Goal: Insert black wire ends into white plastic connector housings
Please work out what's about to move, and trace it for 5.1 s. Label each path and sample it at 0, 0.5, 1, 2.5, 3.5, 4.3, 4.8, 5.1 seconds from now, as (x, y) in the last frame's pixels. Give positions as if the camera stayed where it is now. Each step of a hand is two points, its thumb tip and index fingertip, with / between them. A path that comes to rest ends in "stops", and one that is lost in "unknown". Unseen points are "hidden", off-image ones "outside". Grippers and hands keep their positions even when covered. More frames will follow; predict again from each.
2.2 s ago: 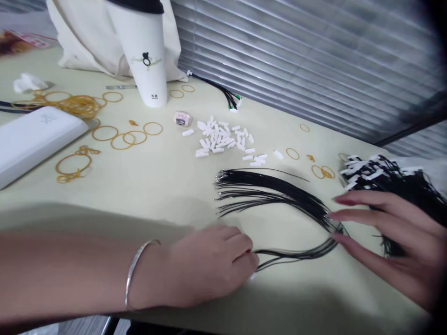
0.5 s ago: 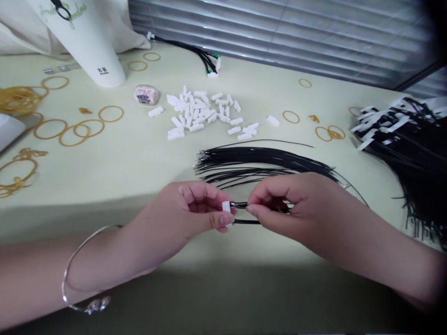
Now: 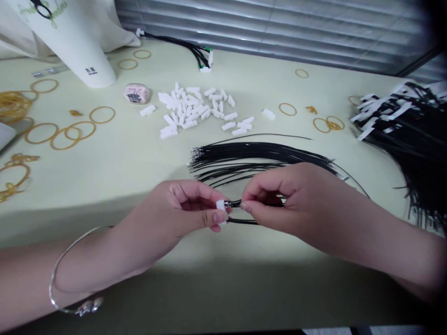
right hand: (252, 208)/(257, 221) (251, 206)/(255, 221) (247, 212)/(256, 230) (243, 202)/(246, 214) (245, 208)/(245, 220) (250, 212)/(249, 222) stops

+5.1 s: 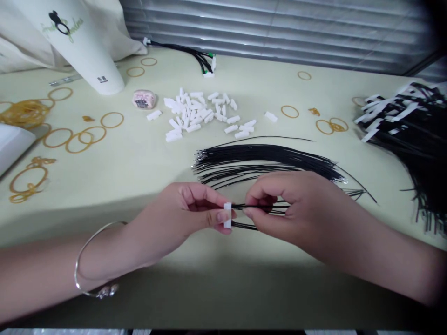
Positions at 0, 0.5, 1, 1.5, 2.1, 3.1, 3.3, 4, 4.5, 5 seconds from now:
white connector housing with black wires: (228, 215) (230, 221) (240, 264) (238, 263) (232, 224) (223, 205) (223, 204) (221, 208) (238, 244) (221, 202)
small bunch of black wires: (242, 207) (241, 211) (259, 240) (257, 239) (253, 212) (240, 194) (239, 195) (232, 201) (257, 232) (238, 191)
few black wires: hidden hidden hidden (219, 191) (235, 159) (241, 213) (238, 213) (230, 215) (259, 242) (238, 206)
single black wire: hidden hidden hidden hidden hidden hidden hidden hidden (215, 187) (244, 212)
left hand: (234, 215)/(233, 212) (235, 224)/(233, 222) (234, 265)/(245, 266) (235, 267)/(245, 266) (234, 228)/(235, 224) (228, 202)/(227, 198) (227, 203)/(228, 197) (230, 209)/(227, 208) (230, 240)/(239, 244) (226, 199)/(224, 196)
right hand: (253, 209)/(251, 219) (246, 214)/(250, 226) (235, 188)/(232, 182) (223, 190)/(227, 194) (242, 161)/(240, 165) (255, 212)/(268, 230) (251, 213)/(254, 229) (238, 219)/(244, 234) (223, 181)/(222, 185) (258, 211)/(265, 226)

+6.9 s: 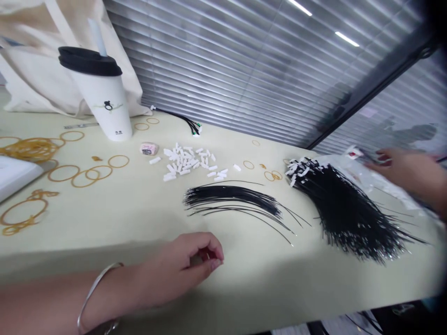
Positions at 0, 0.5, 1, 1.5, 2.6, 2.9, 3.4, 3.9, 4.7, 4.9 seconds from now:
white connector housing: hidden hidden hidden (215, 177) (219, 259) (219, 261) (216, 248) (205, 216) (204, 211) (205, 212)
small bunch of black wires: hidden hidden hidden hidden hidden hidden (206, 193) (214, 194) (216, 196) (216, 192)
left hand: (216, 263)/(219, 268) (219, 265)/(222, 270) (218, 262)/(223, 265) (216, 246)/(217, 247) (224, 270)/(219, 263) (223, 272)/(220, 265) (221, 256)/(215, 251) (213, 219)/(205, 219) (210, 213)/(204, 215) (210, 214)/(207, 213)

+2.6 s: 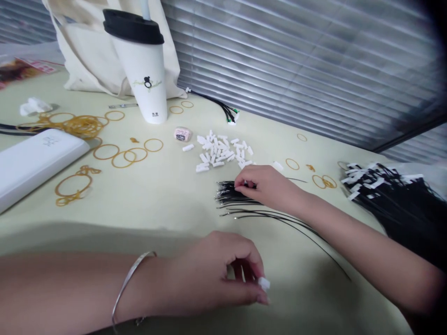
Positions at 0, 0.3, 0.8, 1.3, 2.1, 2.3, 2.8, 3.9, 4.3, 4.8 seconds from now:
white connector housing: (264, 283) (264, 285) (262, 269) (247, 222) (246, 217) (247, 217) (245, 219) stops
small bunch of black wires: hidden hidden (245, 193) (258, 196) (261, 200) (262, 195) (258, 217) (258, 222) stops
left hand: (274, 303)/(262, 287) (274, 308)/(263, 290) (272, 285)/(259, 271) (258, 229)/(246, 226) (254, 221)/(246, 221) (255, 222)/(249, 220) (253, 224)/(247, 221) (253, 229)/(249, 224) (255, 228)/(247, 224) (254, 230)/(244, 223)
right hand: (239, 188)/(237, 192) (236, 190)/(235, 191) (242, 193)/(241, 195) (260, 195)/(255, 203) (265, 201)/(263, 208) (266, 201)/(261, 206) (266, 224)/(271, 234) (267, 226)/(268, 236) (268, 224)/(265, 233) (268, 226)/(264, 235)

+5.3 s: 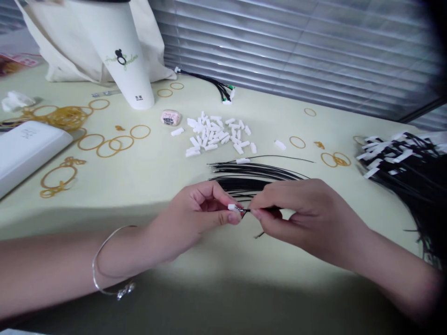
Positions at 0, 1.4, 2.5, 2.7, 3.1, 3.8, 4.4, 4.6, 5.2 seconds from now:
small bunch of black wires: (248, 210) (250, 208) (248, 211) (247, 209) (246, 210) (242, 208) (241, 203) (249, 200) (246, 203)
right hand: (264, 211)/(261, 225) (268, 212)/(266, 224) (259, 215)/(257, 225) (257, 209)/(258, 222) (256, 212)/(260, 225) (249, 206)/(249, 217) (255, 201)/(253, 213) (282, 194)/(276, 201) (260, 211)/(258, 225)

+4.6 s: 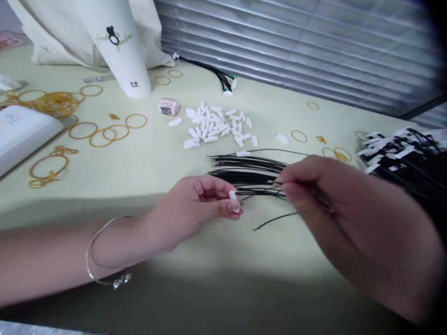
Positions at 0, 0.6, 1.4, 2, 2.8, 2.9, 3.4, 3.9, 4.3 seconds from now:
white connector housing: (234, 199) (235, 203) (225, 179) (222, 171) (230, 187) (230, 188) (231, 193) (230, 196) (230, 197)
small bunch of black wires: (249, 193) (245, 196) (238, 170) (234, 153) (248, 172) (249, 173) (250, 181) (249, 183) (248, 185)
single black wire: hidden hidden hidden (248, 192) (251, 193) (252, 196) (248, 204) (241, 206) (240, 205)
left hand: (244, 202)/(239, 199) (245, 211)/(239, 204) (234, 183)/(229, 182) (227, 174)/(222, 172) (233, 191)/(234, 184) (234, 190)/(235, 184) (237, 194)/(237, 188) (238, 197)/(235, 193) (239, 197)/(235, 194)
right hand: (285, 186)/(278, 193) (260, 204)/(258, 218) (264, 198)/(261, 192) (255, 192)/(252, 196) (265, 198)/(261, 207) (266, 199)/(262, 210) (265, 207)/(260, 217) (256, 208)/(246, 215) (255, 208)/(247, 216)

